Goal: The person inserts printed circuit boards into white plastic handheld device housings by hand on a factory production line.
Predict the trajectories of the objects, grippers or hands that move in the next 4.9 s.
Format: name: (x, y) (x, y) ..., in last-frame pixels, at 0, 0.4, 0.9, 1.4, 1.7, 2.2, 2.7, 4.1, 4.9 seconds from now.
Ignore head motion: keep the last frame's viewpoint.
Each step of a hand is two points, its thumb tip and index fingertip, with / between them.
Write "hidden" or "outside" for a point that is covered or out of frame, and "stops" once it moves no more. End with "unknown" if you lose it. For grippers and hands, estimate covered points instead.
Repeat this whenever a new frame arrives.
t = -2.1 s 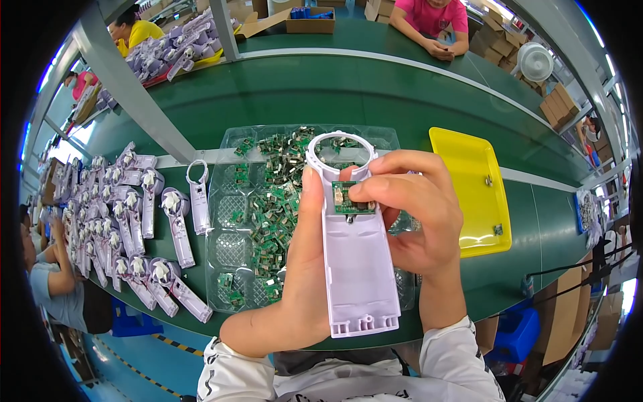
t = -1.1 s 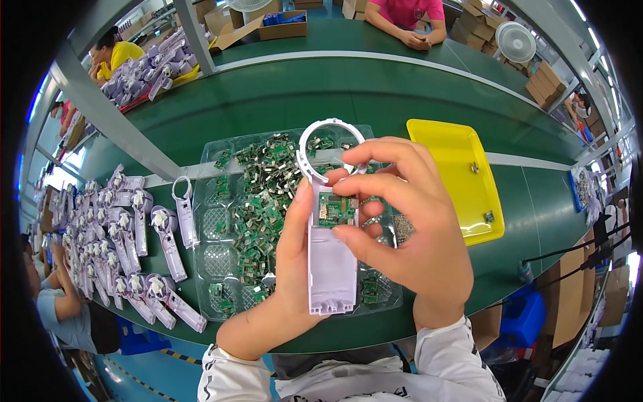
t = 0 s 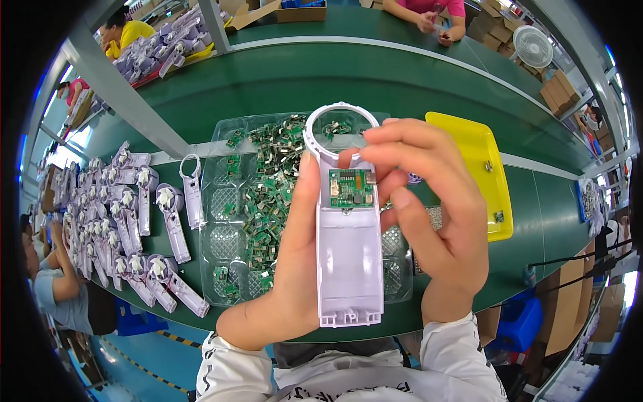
pale lavender plastic housing with ring top: (349, 217) (331, 223) (346, 233) (347, 229) (343, 233) (330, 221) (371, 239) (259, 168) (333, 197)
small green circuit board: (352, 188) (329, 178) (342, 178) (330, 179) (339, 182) (330, 182) (386, 218) (490, 192) (490, 192)
small green circuit board: hidden hidden hidden hidden hidden hidden hidden (328, 171) (402, 150)
left hand: (293, 157)/(363, 148) (252, 151)/(340, 142) (263, 138)/(349, 135) (265, 140)/(343, 136) (264, 152)/(340, 149) (281, 151)/(355, 160) (357, 180)/(393, 182) (206, 115)/(252, 105) (297, 140)/(344, 147)
right hand: (403, 192)/(379, 156) (348, 201)/(344, 160) (346, 248)/(323, 171) (317, 212)/(333, 164) (330, 197)/(343, 177) (370, 194)/(348, 166) (388, 238)/(392, 209) (323, 183)/(328, 164) (425, 137)/(372, 121)

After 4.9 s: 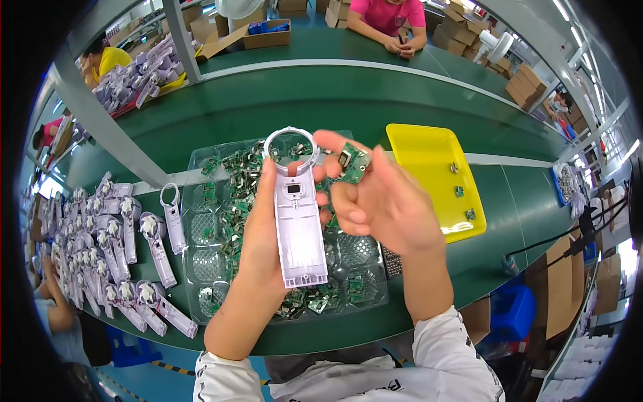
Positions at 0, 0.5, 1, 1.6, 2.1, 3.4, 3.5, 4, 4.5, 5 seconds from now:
pale lavender plastic housing with ring top: (297, 213) (308, 224) (306, 235) (307, 235) (311, 230) (320, 230) (319, 230) (320, 230) stops
small green circuit board: (353, 164) (344, 192) (344, 206) (343, 208) (359, 180) (321, 212) (320, 212) (321, 213) stops
left hand: (261, 165)/(304, 166) (270, 175)/(315, 179) (260, 181)/(312, 183) (259, 182)/(314, 185) (268, 177)/(324, 180) (284, 175)/(328, 183) (282, 177)/(328, 185) (284, 178)/(329, 186) (288, 181)/(329, 187) (290, 179)/(332, 188)
right hand: (372, 149)/(325, 141) (327, 212)/(341, 159) (327, 228)/(340, 177) (318, 238)/(339, 178) (350, 209)/(360, 143) (326, 231)/(325, 188) (325, 230)/(325, 192) (328, 229)/(327, 197) (329, 231)/(327, 201) (332, 231)/(332, 202)

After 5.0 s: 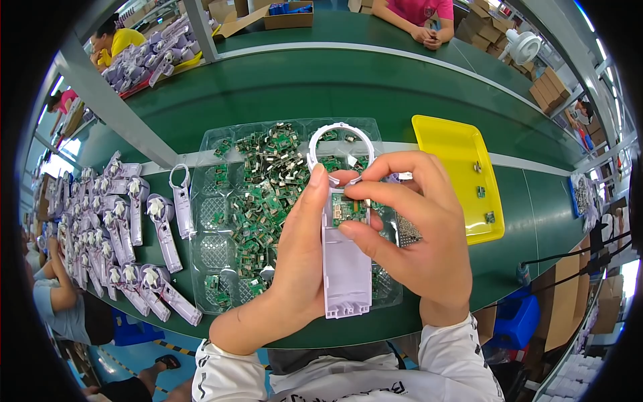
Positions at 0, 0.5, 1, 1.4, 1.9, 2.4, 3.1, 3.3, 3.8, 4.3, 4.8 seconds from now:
pale lavender plastic housing with ring top: (346, 227) (346, 229) (338, 228) (343, 230) (349, 235) (349, 239) (348, 235) (347, 234) (350, 235) (354, 232) (360, 230)
small green circuit board: (350, 209) (351, 212) (340, 205) (344, 207) (353, 222) (354, 227) (353, 222) (380, 212) (361, 225) (356, 188) (353, 195)
left hand: (313, 167)/(357, 180) (313, 171)/(356, 181) (300, 165)/(349, 176) (301, 166)/(352, 177) (309, 178)/(361, 184) (311, 184)/(358, 185) (309, 179)/(359, 185) (303, 177)/(353, 181) (314, 183)/(357, 188) (304, 158)/(362, 172) (305, 159)/(367, 170)
right hand: (355, 227)/(358, 196) (354, 229)/(358, 198) (362, 217)/(348, 185) (359, 229)/(349, 190) (368, 240)/(361, 202) (372, 246)/(363, 210) (369, 243)/(364, 200) (384, 238)/(385, 191) (367, 247)/(367, 204) (373, 208)/(362, 168) (367, 219)/(357, 171)

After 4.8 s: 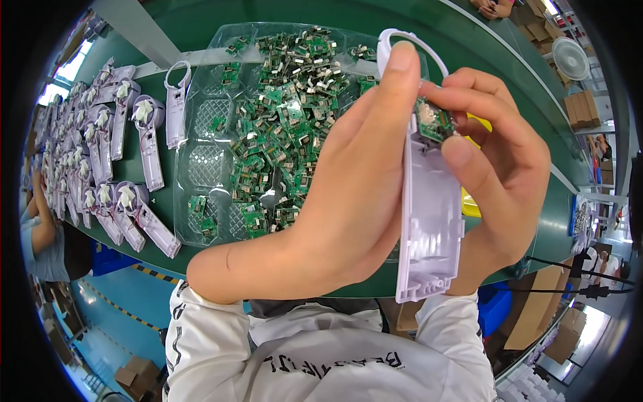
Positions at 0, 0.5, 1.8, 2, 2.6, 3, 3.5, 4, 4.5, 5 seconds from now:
pale lavender plastic housing with ring top: (430, 169) (429, 176) (418, 182) (417, 183) (407, 162) (385, 159) (390, 160) (407, 162) (406, 164) (403, 143)
small green circuit board: (434, 122) (438, 152) (424, 170) (422, 171) (415, 136) (389, 133) (394, 135) (412, 149) (412, 149) (410, 127)
left hand: (390, 52)/(449, 99) (407, 75)/(448, 113) (391, 108)/(448, 123) (394, 111)/(446, 120) (396, 88)/(435, 91) (365, 83)/(425, 88) (338, 66)/(420, 75) (395, 120)/(436, 71) (391, 119)/(436, 77) (384, 93)/(423, 48)
right hand: (451, 158)/(442, 94) (446, 191)/(456, 129) (420, 203)/(440, 145) (420, 201)/(439, 146) (451, 169)/(443, 117) (436, 160)/(419, 116) (426, 171)/(416, 140) (434, 182)/(426, 157) (431, 186)/(424, 157) (473, 154)/(484, 94)

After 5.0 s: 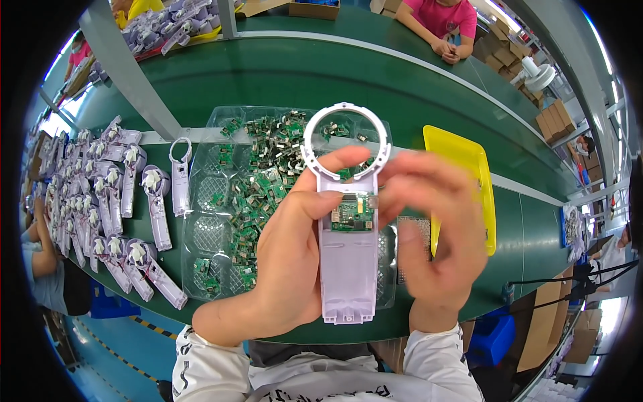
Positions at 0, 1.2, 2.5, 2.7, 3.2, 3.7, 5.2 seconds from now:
pale lavender plastic housing with ring top: (348, 225) (326, 363) (318, 355) (317, 354) (317, 351) (324, 339) outside
small green circuit board: (352, 213) (332, 369) (321, 360) (321, 359) (319, 354) (326, 316) (454, 390)
left hand: (330, 194)/(360, 149) (318, 372)/(321, 346) (307, 359)/(314, 337) (301, 353)/(314, 336) (297, 342)/(313, 330) (290, 292)/(322, 289) outside/(400, 239)
right hand: (404, 222)/(397, 182) (332, 374)/(333, 359) (320, 363)/(319, 356) (320, 361)/(317, 357) (322, 355)/(317, 352) (351, 330)/(355, 313) (391, 387)/(488, 399)

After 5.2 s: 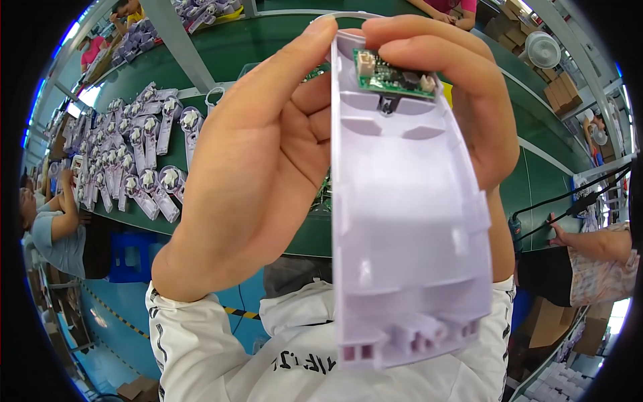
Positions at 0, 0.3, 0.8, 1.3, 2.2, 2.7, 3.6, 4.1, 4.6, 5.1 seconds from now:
pale lavender plastic housing with ring top: (400, 166) (408, 176) (406, 186) (429, 194) (413, 184) (391, 127) (357, 219) (343, 239) stops
small green circuit board: (395, 75) (403, 79) (398, 77) (422, 72) (410, 60) (383, 34) (361, 221) (349, 250) stops
left hand: (347, 79)/(347, 27) (330, 94)/(332, 29) (336, 86)/(352, 26) (344, 82)/(375, 25) (349, 25)/(405, 11) outside/(381, 4) (333, 188)/(358, 182) (320, 221)/(348, 208) (332, 243)/(345, 217) (332, 249)/(344, 220)
right hand: (361, 113)/(393, 35) (356, 114)/(383, 30) (343, 126)/(367, 36) (351, 117)/(374, 26) (369, 113)/(417, 0) (408, 97)/(472, 5) (370, 239)/(364, 208) (358, 266)/(352, 235) stops

